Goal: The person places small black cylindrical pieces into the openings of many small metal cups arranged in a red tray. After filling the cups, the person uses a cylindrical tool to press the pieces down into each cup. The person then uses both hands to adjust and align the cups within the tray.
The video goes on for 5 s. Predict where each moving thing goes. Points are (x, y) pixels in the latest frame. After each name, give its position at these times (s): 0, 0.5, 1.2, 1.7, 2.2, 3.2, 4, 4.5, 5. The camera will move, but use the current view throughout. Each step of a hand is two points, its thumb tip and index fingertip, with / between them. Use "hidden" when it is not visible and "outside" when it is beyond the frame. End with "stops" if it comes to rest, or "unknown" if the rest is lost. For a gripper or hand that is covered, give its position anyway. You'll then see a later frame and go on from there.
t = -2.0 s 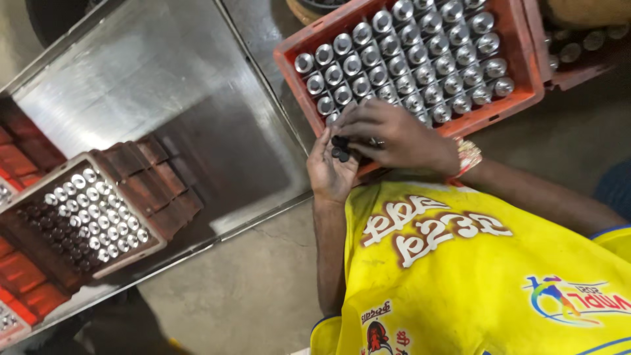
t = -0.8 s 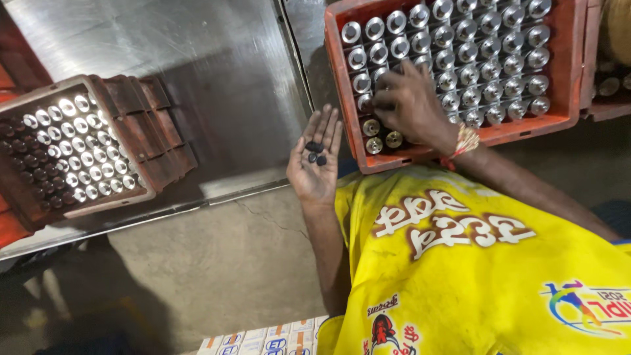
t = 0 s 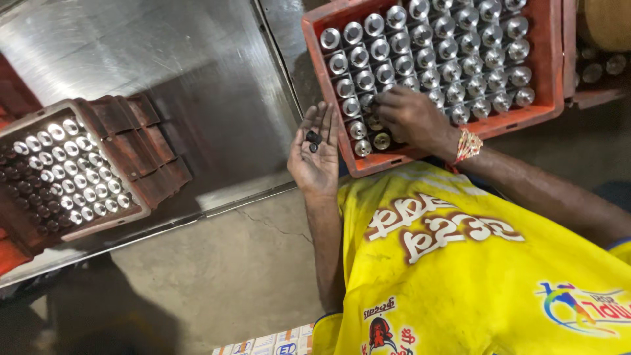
handful of small black cylindrical pieces: (314, 141) (320, 139) (330, 137) (331, 137) (341, 138) (346, 137) (350, 140) (356, 137) hidden
left hand: (301, 131)/(314, 109) (311, 126)/(327, 111) (313, 121)/(337, 101) (315, 122)/(339, 102) (326, 122)/(353, 101) (335, 119)/(360, 101) (344, 118)/(370, 101) (343, 116)/(371, 98) (358, 120)/(384, 105)
right hand: (379, 115)/(379, 111) (332, 141)/(330, 133) (394, 106)/(393, 90) (395, 106)/(391, 97) (359, 139)/(353, 128) (410, 85)/(406, 79) (437, 92)/(440, 87) (408, 106)/(409, 97) (457, 78)/(457, 71)

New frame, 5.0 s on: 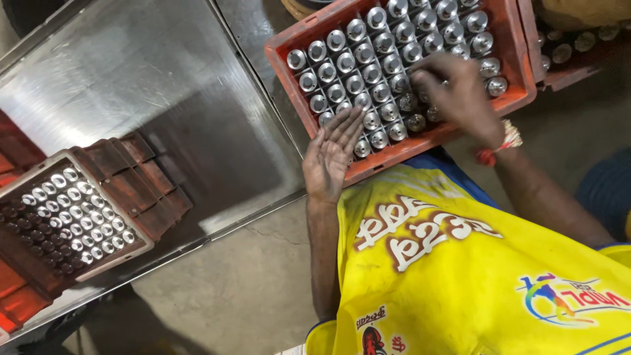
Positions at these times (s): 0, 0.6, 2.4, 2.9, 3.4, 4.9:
left hand: (323, 130)/(348, 111) (316, 128)/(339, 111) (341, 88)/(336, 87) (331, 86)/(327, 77) (336, 85)/(340, 76) (337, 108)/(361, 91)
right hand: (412, 76)/(411, 69) (418, 66)/(420, 55) unknown

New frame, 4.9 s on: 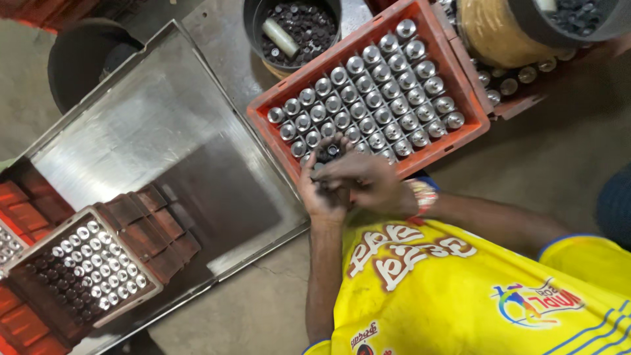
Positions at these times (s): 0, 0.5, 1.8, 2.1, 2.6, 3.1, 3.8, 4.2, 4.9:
handful of small black cylindrical pieces: (327, 158) (317, 163) (325, 159) (326, 157) (319, 156) (324, 152) (315, 158) (308, 159) (289, 199)
left hand: (309, 155)/(327, 140) (301, 152)/(312, 139) (309, 150)/(323, 133) (308, 148)/(321, 132) (301, 146)/(313, 131) (307, 144)/(320, 128) (300, 150)/(310, 135) (293, 152)/(303, 136) (273, 197)/(281, 175)
right hand: (340, 176)/(331, 168) (400, 109)/(404, 102) (348, 175)/(347, 164) (351, 178)/(349, 167) (423, 99)/(426, 94) (372, 141)/(366, 130) (423, 91)/(424, 82) (441, 97)/(434, 87) (313, 196)/(308, 186)

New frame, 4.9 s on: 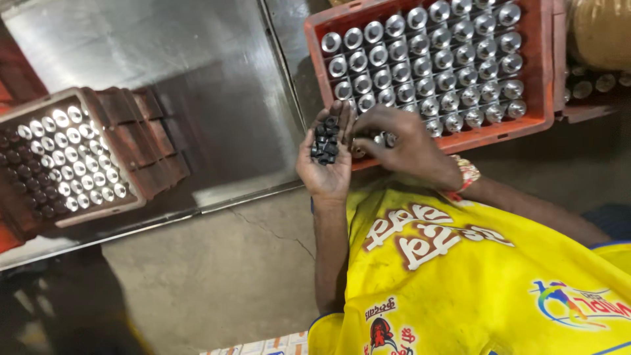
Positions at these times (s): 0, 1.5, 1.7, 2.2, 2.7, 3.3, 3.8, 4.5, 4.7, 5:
handful of small black cylindrical pieces: (325, 140) (307, 134) (309, 134) (321, 142) (322, 141) (326, 137) (339, 137) (337, 133) (341, 134) (343, 139)
left hand: (308, 133)/(324, 111) (294, 122)/(311, 99) (298, 119)/(315, 96) (309, 127)/(326, 98) (311, 126)/(329, 103) (316, 121)/(336, 99) (328, 121)/(351, 101) (326, 115)/(350, 97) (330, 117)/(354, 97) (332, 123)/(353, 104)
right hand: (361, 141)/(358, 130) (373, 123)/(368, 116) (371, 120)/(366, 106) (340, 135)/(338, 120) (398, 125)/(393, 119) (362, 124)/(361, 110) (378, 124)/(380, 113) (410, 124)/(409, 116) (378, 131)/(384, 123) (366, 146)/(369, 135)

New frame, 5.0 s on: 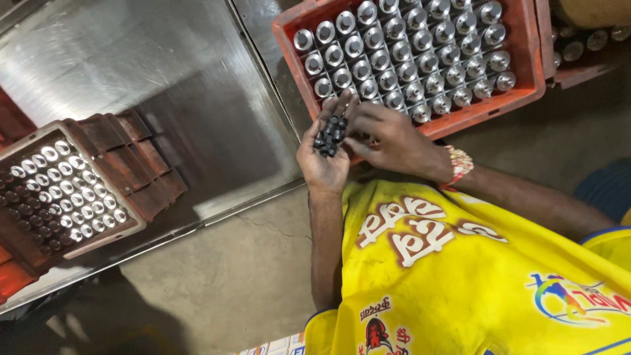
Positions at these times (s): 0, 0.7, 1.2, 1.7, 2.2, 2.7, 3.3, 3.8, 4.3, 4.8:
handful of small black cylindrical pieces: (330, 136) (333, 123) (342, 125) (344, 116) (351, 121) (348, 121) (355, 117) (364, 123) (357, 113) (356, 115)
left hand: (316, 122)/(335, 99) (319, 107)/(340, 86) (333, 107)/(355, 83) (333, 98)/(356, 76) (336, 103)/(360, 83) (341, 102)/(365, 81) (350, 96)/(375, 78) (354, 100)/(380, 82) (347, 95)/(370, 88) (346, 98)/(367, 91)
right hand: (354, 142)/(356, 129) (424, 102)/(424, 80) (369, 110)/(370, 95) (441, 77)/(444, 74) (381, 104)/(378, 92) (447, 64)/(441, 62) (453, 68)/(458, 56) (395, 120)/(399, 104) (481, 69)/(489, 60) (463, 72)/(470, 58)

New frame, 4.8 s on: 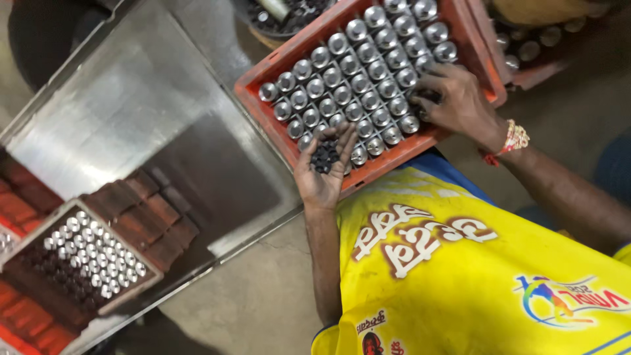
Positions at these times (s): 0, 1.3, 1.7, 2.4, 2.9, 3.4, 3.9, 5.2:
handful of small black cylindrical pieces: (324, 155) (324, 159) (324, 155) (324, 154) (333, 173) (284, 198) (268, 209) (288, 201)
left hand: (312, 141)/(330, 132) (315, 142)/(337, 123) (313, 138)/(336, 120) (313, 136)/(336, 118) (316, 155)/(325, 146) (268, 184)/(283, 161) (257, 193)/(277, 174) (275, 189)/(289, 170)
right hand: (417, 98)/(420, 84) (434, 88)/(426, 76) (464, 81)/(453, 67) (453, 62)/(450, 47) (341, 166)/(331, 156) (336, 180)/(332, 173) (328, 192)/(316, 187) (311, 205)/(301, 195)

